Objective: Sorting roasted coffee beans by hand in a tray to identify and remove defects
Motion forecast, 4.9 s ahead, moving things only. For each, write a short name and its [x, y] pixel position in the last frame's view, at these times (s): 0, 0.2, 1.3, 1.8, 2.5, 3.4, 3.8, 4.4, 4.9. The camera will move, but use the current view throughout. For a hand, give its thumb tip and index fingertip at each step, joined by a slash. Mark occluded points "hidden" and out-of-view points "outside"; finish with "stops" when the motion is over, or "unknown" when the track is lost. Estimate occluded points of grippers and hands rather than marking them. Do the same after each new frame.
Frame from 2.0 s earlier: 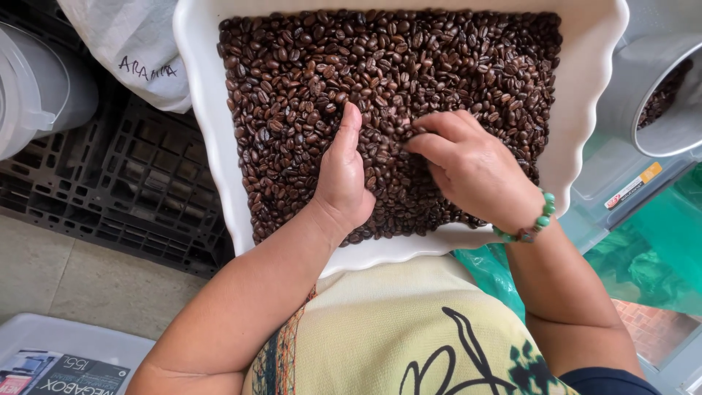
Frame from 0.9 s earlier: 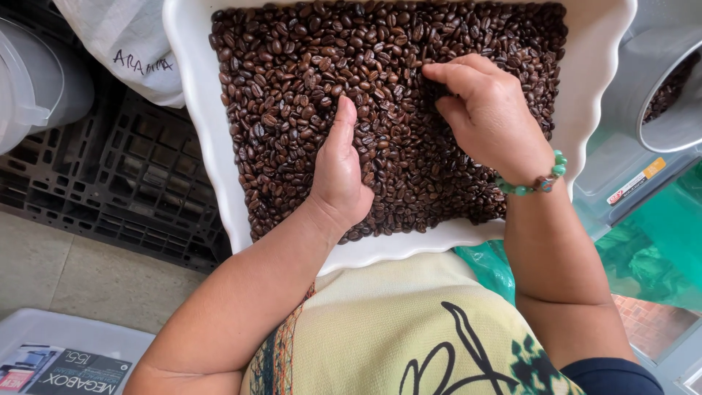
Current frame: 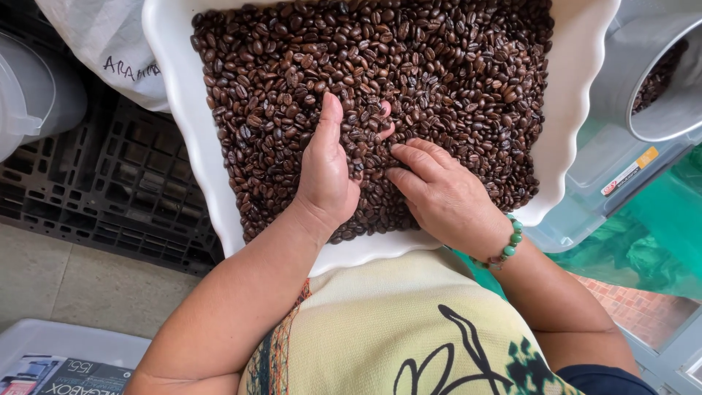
left hand: [333, 94]/[381, 99] [353, 103]/[390, 93] [358, 154]/[407, 121] [366, 134]/[398, 119] [373, 143]/[376, 133] [430, 172]/[419, 183] [443, 232]/[425, 227] [409, 216]/[409, 222] [388, 166]/[386, 177]
right hand: [403, 187]/[390, 171] [406, 181]/[395, 164] [455, 134]/[446, 121] [454, 131]/[445, 119] [450, 132]/[446, 120] [424, 179]/[429, 170] [570, 111]/[568, 110] [639, 102]/[641, 99] [394, 231]/[370, 220]

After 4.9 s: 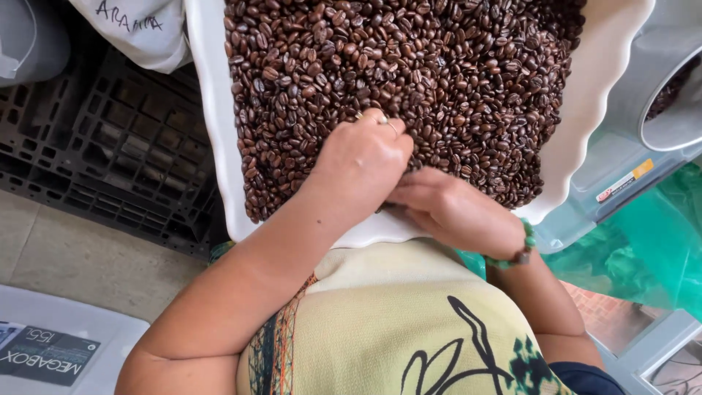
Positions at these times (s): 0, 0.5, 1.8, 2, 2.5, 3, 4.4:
pile of roasted coffee beans: [400, 88] [399, 100] [401, 84] [398, 83] [403, 88] [403, 89] [385, 99]
left hand: [404, 145]/[401, 157] [383, 107]/[388, 69] [380, 96]/[373, 54] [366, 79]/[357, 48] [344, 62]/[366, 47] [332, 59]/[359, 54] [332, 65]/[368, 58]
right hand: [404, 212]/[381, 198] [464, 136]/[455, 94] [467, 72]/[459, 4] [459, 78]/[452, 8] [423, 116]/[408, 59] [442, 24]/outside [368, 93]/[369, 87]

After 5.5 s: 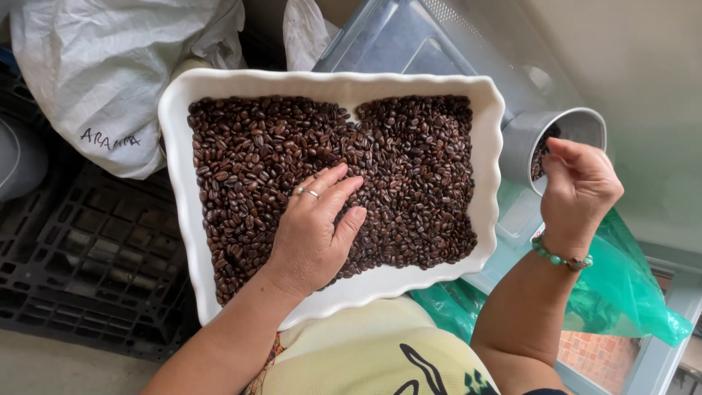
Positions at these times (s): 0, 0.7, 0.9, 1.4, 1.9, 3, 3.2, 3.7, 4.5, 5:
pile of roasted coffee beans: [340, 181] [327, 183] [325, 180] [325, 182] [328, 185] [333, 186] [333, 186] [328, 187] [337, 188] [338, 191]
left hand: [359, 209]/[358, 180] [308, 186]/[300, 154] [293, 170]/[263, 130] [292, 157]/[260, 119] [284, 157]/[287, 135] [275, 158]/[291, 141] [278, 157]/[294, 141] [372, 184]/[364, 151] [364, 125]/[344, 119] [330, 166]/[317, 134]
right hand: [553, 157]/[549, 148] [517, 375]/outside [434, 137]/[422, 116] [349, 148]/[323, 99] [359, 218]/[335, 193] [385, 172]/[380, 156] [384, 172]/[380, 155] [382, 169]/[378, 153] [382, 166]/[379, 155] [401, 164]/[389, 157]

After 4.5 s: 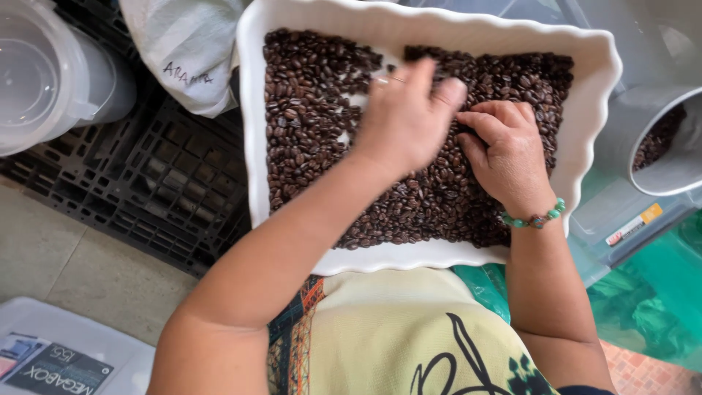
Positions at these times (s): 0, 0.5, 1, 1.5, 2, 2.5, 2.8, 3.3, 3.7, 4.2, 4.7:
pile of roasted coffee beans: [411, 148] [416, 149] [416, 148] [416, 145] [419, 147] [422, 146] stops
left hand: [458, 79]/[432, 72] [414, 119]/[405, 83] [347, 81]/[338, 60] [469, 123]/[456, 95] [333, 103]/[327, 65] [372, 215]/[354, 135] [393, 211]/[406, 133] [383, 189]/[374, 130] [340, 216]/[324, 137] [371, 135]/[365, 109] [384, 115]/[404, 115]
right hand: [463, 131]/[461, 118] [483, 133]/[471, 122] [481, 131]/[471, 121] [480, 130]/[469, 123] [489, 136]/[476, 127] [491, 135]/[475, 127] [490, 135]/[474, 126] [488, 135]/[476, 127] [490, 134]/[475, 125] [492, 136]/[476, 126] [481, 136]/[480, 123]

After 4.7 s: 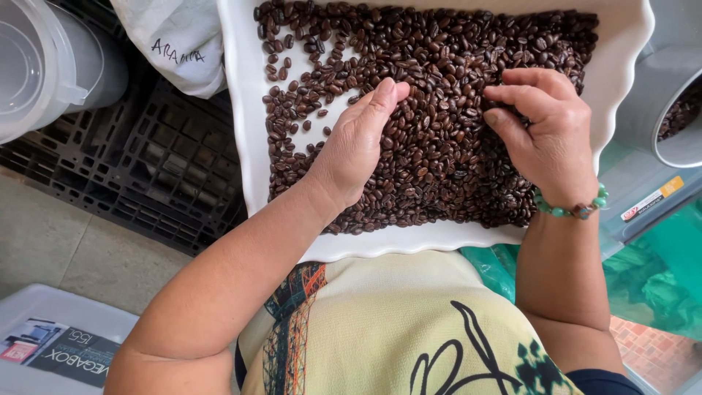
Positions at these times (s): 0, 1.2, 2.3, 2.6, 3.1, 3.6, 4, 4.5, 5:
left hand: [384, 86]/[406, 87] [389, 90]/[421, 95] [367, 89]/[380, 59] [359, 80]/[371, 59] [367, 83]/[382, 71] [364, 89]/[378, 76] [367, 85]/[382, 73] stops
right hand: [491, 107]/[491, 92] [422, 119]/[418, 117] outside [699, 117]/outside [499, 156]/[536, 93] [568, 95]/[575, 38] [522, 88]/[536, 31] [443, 141]/[453, 72] [431, 181]/[429, 129]

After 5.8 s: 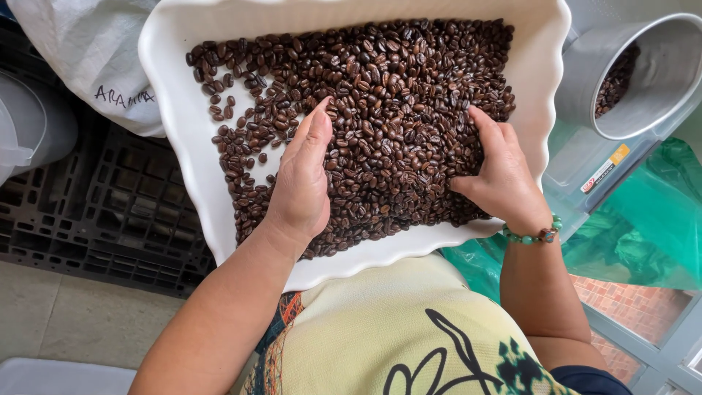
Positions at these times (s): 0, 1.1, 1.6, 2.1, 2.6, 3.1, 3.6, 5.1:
left hand: [322, 117]/[326, 96] [308, 113]/[336, 94] [309, 121]/[314, 111] [309, 114]/[335, 96] [306, 113]/[338, 96] [302, 117]/[314, 101] [313, 128]/[319, 89] [317, 99]/[340, 107]
right hand: [453, 185]/[473, 106] [378, 183]/[337, 150] [426, 140]/[418, 115] [403, 108]/[384, 71] [399, 225]/[380, 216] [376, 253]/[373, 225] [444, 162]/[438, 114] [415, 184]/[421, 139]

